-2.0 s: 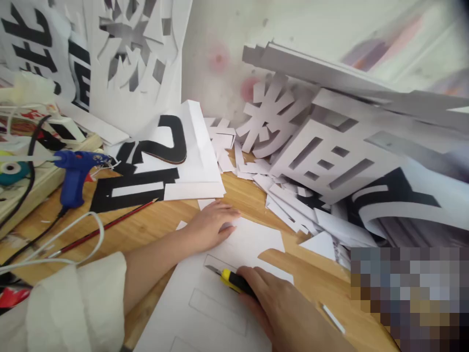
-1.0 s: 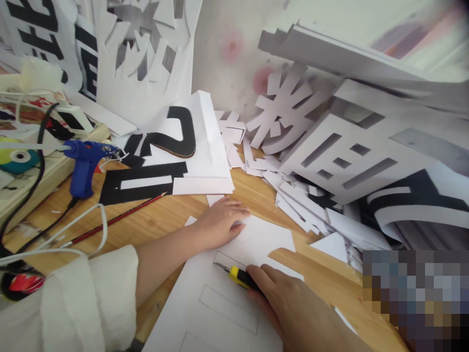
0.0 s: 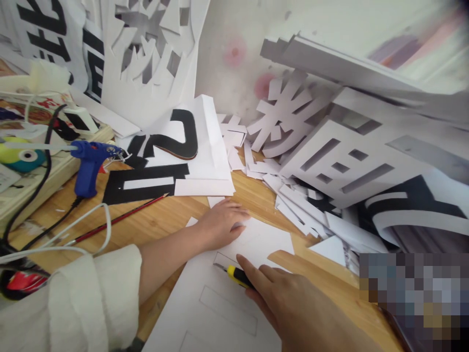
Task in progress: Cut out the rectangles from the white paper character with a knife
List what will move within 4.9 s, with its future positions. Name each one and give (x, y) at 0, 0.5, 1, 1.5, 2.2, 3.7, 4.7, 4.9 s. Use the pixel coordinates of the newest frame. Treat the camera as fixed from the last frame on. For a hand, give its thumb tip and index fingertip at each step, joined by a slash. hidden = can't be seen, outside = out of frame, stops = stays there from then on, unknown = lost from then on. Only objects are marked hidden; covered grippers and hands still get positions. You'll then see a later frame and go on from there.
yellow and black utility knife: (240, 276) (237, 276) (239, 279) (239, 280) (245, 282) (256, 286) (265, 290) (266, 291)
right hand: (262, 295)/(235, 263) (284, 311)/(228, 264) (285, 305)/(231, 263) (284, 308)/(230, 262) (297, 318)/(235, 264) (295, 322)/(245, 272) (311, 328)/(255, 276) (311, 330)/(256, 277)

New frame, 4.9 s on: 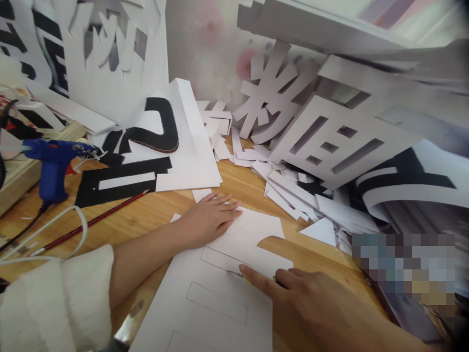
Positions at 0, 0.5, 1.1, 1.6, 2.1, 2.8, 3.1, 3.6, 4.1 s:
yellow and black utility knife: (254, 280) (257, 281) (262, 283) (269, 285) (274, 287) (271, 286) (233, 273) (227, 273) (228, 274)
right hand: (298, 313)/(242, 267) (301, 312)/(246, 270) (305, 316)/(251, 270) (314, 311)/(257, 274) (321, 313)/(266, 277) (319, 299)/(262, 268) (273, 305)/(225, 258) (264, 300)/(219, 255) (269, 299)/(216, 257)

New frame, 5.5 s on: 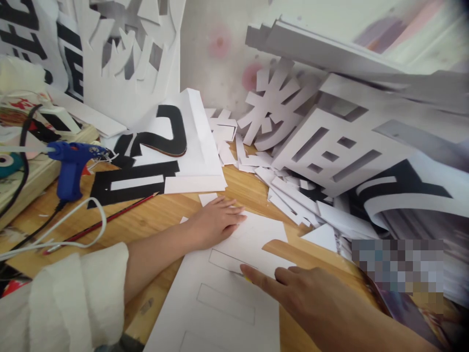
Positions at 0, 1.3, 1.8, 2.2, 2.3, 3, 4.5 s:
yellow and black utility knife: (254, 281) (280, 292) (283, 292) (289, 292) (261, 276) (237, 276) (239, 277)
right hand: (296, 310)/(244, 267) (341, 322)/(267, 278) (338, 311)/(270, 280) (302, 289)/(271, 271) (284, 284)/(249, 263) (275, 300)/(228, 263) (283, 315)/(229, 261)

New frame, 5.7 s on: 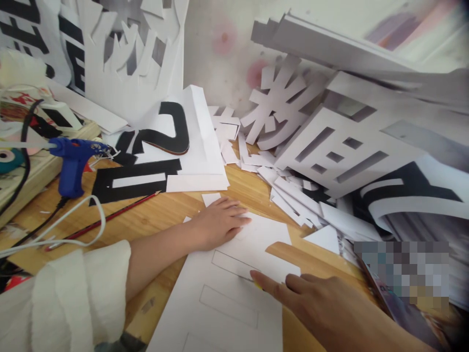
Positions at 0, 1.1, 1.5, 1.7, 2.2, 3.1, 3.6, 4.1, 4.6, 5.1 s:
yellow and black utility knife: (262, 286) (273, 276) (277, 273) (243, 294) (233, 292) (230, 287) (234, 288) (238, 290) (241, 292) (247, 294)

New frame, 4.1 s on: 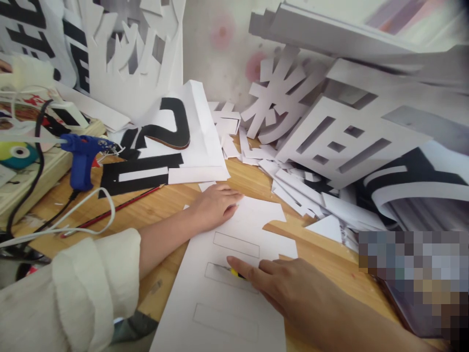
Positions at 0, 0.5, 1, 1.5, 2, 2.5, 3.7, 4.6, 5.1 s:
yellow and black utility knife: (240, 275) (243, 276) (248, 278) (253, 279) (258, 280) (262, 281) (273, 286) (282, 289) (284, 289)
right hand: (285, 294)/(230, 258) (287, 290)/(233, 260) (291, 291)/(239, 264) (293, 287)/(242, 265) (294, 287)/(246, 267) (297, 296)/(249, 267) (306, 295)/(260, 272) (340, 312)/(271, 275) (343, 313)/(273, 276)

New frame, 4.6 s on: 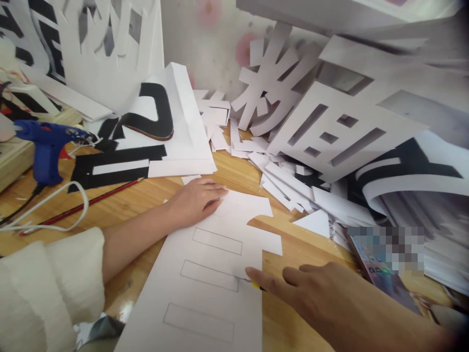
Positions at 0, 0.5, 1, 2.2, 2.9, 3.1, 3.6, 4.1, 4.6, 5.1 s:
yellow and black utility knife: (260, 287) (262, 287) (229, 292) (209, 286) (209, 287) (211, 287) (219, 288) (224, 290) (229, 291) (233, 293)
left hand: (220, 199)/(229, 194) (221, 199)/(229, 194) (219, 197)/(229, 192) (229, 213)/(231, 195) (228, 216)/(233, 199) stops
right hand: (318, 310)/(250, 273) (321, 312)/(251, 274) (262, 306)/(218, 274) (246, 291)/(196, 266) (263, 300)/(201, 271) (262, 297)/(200, 270) (263, 296)/(206, 272) (271, 297)/(212, 273) (273, 297)/(216, 275) (275, 298)/(222, 276)

